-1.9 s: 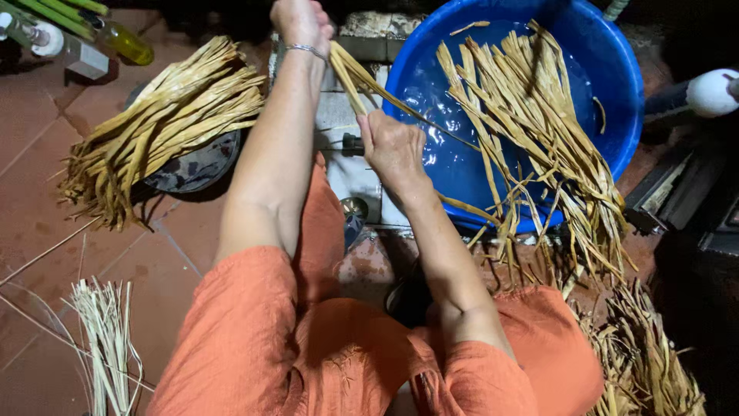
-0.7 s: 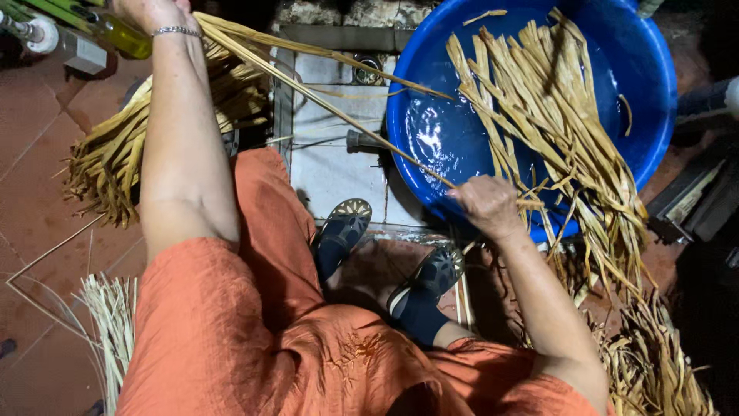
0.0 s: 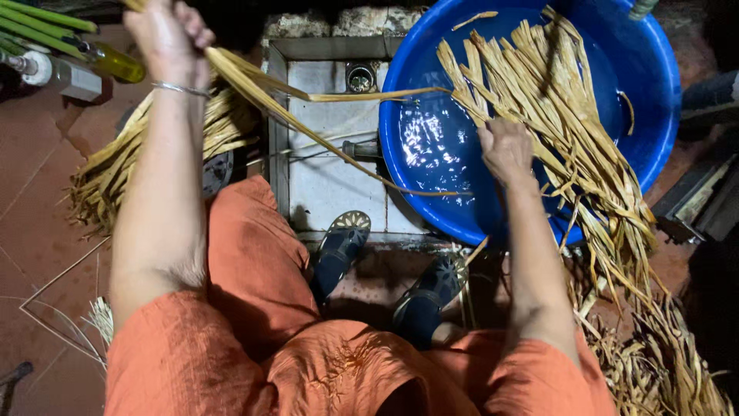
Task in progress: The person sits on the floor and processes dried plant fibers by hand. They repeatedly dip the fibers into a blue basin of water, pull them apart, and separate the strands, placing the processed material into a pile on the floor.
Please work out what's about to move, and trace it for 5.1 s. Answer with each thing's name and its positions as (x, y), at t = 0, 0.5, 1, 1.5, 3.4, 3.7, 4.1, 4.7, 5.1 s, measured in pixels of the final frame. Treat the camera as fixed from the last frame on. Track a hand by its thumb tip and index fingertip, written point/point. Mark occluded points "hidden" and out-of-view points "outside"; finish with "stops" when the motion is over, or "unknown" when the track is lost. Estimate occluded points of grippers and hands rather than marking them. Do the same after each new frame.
bunch of wet tan fiber strips: (254, 87) (314, 88) (354, 125) (355, 134) hidden hidden (297, 97) (337, 127) (365, 157)
narrow tan fiber strip: (464, 98) (454, 149) (419, 92) hidden hidden hidden hidden hidden hidden
flat tan fiber strip: hidden hidden hidden hidden hidden (442, 119) (443, 106) (454, 105) (435, 103)
left hand: outside/(163, 1) outside/(314, 6) (374, 67)/(377, 77) (360, 56)/(376, 70) unknown
right hand: (482, 128)/(489, 121) (435, 143)/(435, 136) (418, 91)/(415, 90) (366, 102)/(367, 105) (449, 189)/(465, 194) (507, 179)/(513, 179) (444, 134)/(448, 113) (451, 114)/(450, 107) (439, 136)/(434, 132)

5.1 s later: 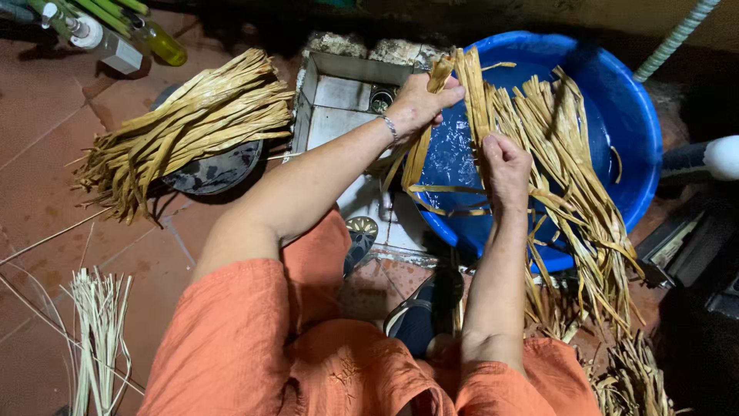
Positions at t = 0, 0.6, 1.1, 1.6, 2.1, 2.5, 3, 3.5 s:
bunch of wet tan fiber strips: (418, 148) (449, 143) (443, 147) (443, 152) (428, 152) (434, 148) (438, 131) (405, 118)
flat tan fiber strip: (478, 116) (488, 120) (490, 119) (484, 121) (478, 119) (479, 110) (462, 101) hidden
left hand: (461, 91)/(458, 92) (485, 82)/(485, 85) (495, 105)/(486, 103) (486, 108)/(483, 108) (483, 102)/(473, 111) (480, 102)/(481, 103) (465, 66)/(477, 74) (409, 27)/(410, 55)
right hand: (485, 138)/(480, 136) (492, 155)/(488, 150) (486, 138)/(481, 134) (484, 133)/(474, 133) (480, 126)/(467, 132) (478, 125)/(476, 117) (462, 121)/(460, 125) (414, 129)/(423, 144)

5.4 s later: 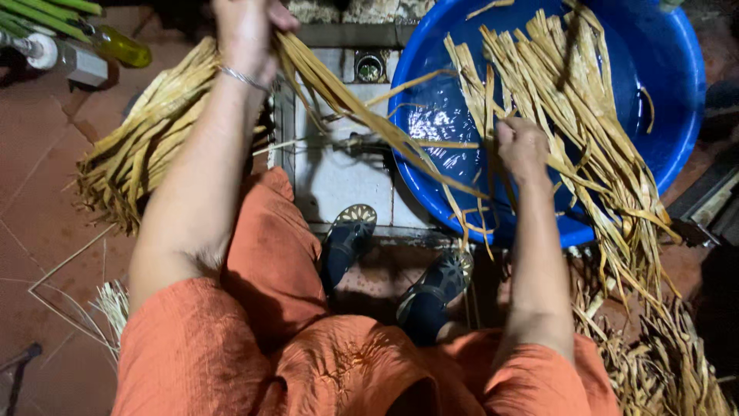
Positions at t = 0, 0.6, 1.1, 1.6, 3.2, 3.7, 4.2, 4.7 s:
bunch of wet tan fiber strips: (329, 90) (350, 103) (384, 127) (390, 153) (295, 94) (326, 88) (389, 138) (391, 150)
narrow tan fiber strip: (479, 110) (460, 139) (441, 74) hidden hidden hidden hidden hidden
narrow tan fiber strip: hidden hidden hidden hidden hidden (473, 124) (428, 87) hidden
left hand: outside/(275, 2) (353, 19)/(353, 19) (407, 58)/(410, 62) (413, 80)/(422, 90) outside outside/(319, 5) (420, 80)/(426, 71) (424, 78)/(420, 77)
right hand: (498, 122)/(503, 114) (464, 146)/(477, 142) (444, 91)/(443, 83) (408, 101)/(402, 111) (493, 133)/(496, 130) (480, 113)/(482, 114) (424, 100)/(425, 103) (415, 111)/(412, 123)

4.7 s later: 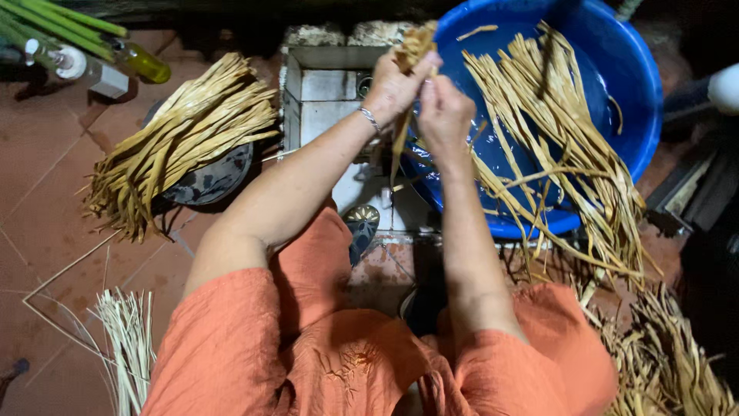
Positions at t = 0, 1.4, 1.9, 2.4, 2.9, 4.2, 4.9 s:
bunch of wet tan fiber strips: (406, 116) (331, 79) (317, 75) (348, 81) (354, 71) (362, 77) (396, 97)
wide pale tan fiber strip: hidden hidden hidden (467, 111) (462, 111) (467, 84) (451, 72)
left hand: (434, 54)/(429, 57) outside outside outside (377, 10)/outside (426, 82)/(435, 62) (437, 49)/(435, 42)
right hand: (427, 79)/(424, 91) (393, 163)/(409, 174) (453, 165)/(466, 170) (483, 117)/(483, 113) (464, 115)/(462, 116) (478, 92)/(480, 100) (464, 83)/(460, 79)

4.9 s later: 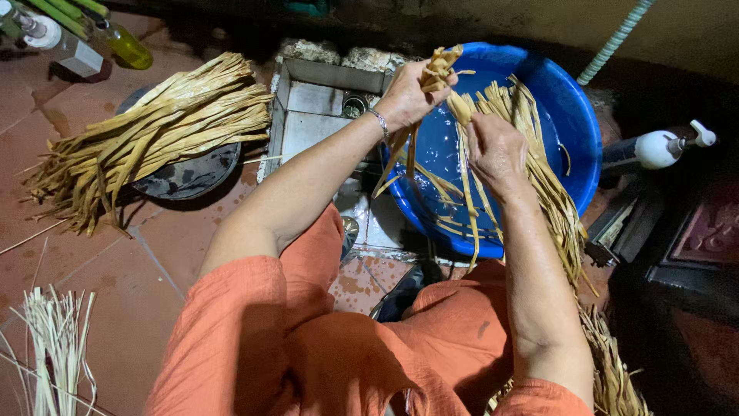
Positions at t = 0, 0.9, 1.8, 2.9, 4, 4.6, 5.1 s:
bunch of wet tan fiber strips: (410, 127) (423, 145) (434, 146) (390, 125) (402, 97) (412, 116) (416, 142)
wide pale tan fiber strip: (464, 116) (479, 125) (473, 128) (477, 117) (486, 129) (473, 128) (485, 119)
left hand: (450, 95)/(449, 89) (473, 128)/(459, 129) (474, 122)/(472, 107) (424, 71)/(425, 59) (438, 114)/(448, 106) (448, 101)/(457, 90) (468, 122)/(472, 112)
right hand: (473, 126)/(471, 122) (490, 123)/(489, 120) (479, 123)/(483, 131) (508, 146)/(515, 139) (505, 138)/(502, 135) (482, 139)/(483, 131) (496, 127)/(496, 116)

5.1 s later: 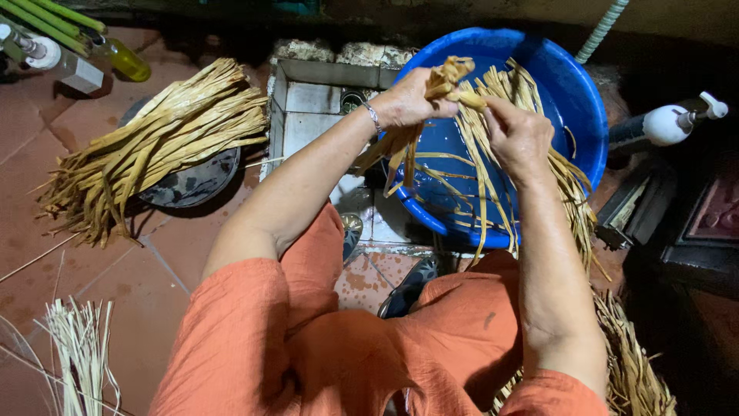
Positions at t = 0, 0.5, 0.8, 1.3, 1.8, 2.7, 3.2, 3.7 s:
bunch of wet tan fiber strips: (406, 133) (413, 134) (415, 144) (429, 139) (425, 127) (420, 110) (418, 92) (424, 114)
wide pale tan fiber strip: (473, 104) (472, 114) (474, 121) (477, 118) (471, 117) (455, 113) (462, 104) (460, 125)
left hand: (456, 108)/(460, 99) (451, 117)/(454, 104) (469, 130)/(466, 110) (472, 118)/(477, 100) (460, 114)/(473, 96) (437, 48)/(441, 55) (410, 23)/(425, 34) (452, 54)/(456, 54)
right hand: (485, 111)/(485, 100) (484, 116)/(486, 114) (483, 109)/(483, 107) (478, 110)/(481, 111) (469, 124)/(473, 109) (466, 130)/(469, 123) (473, 116)/(476, 115) (460, 115)/(460, 100)

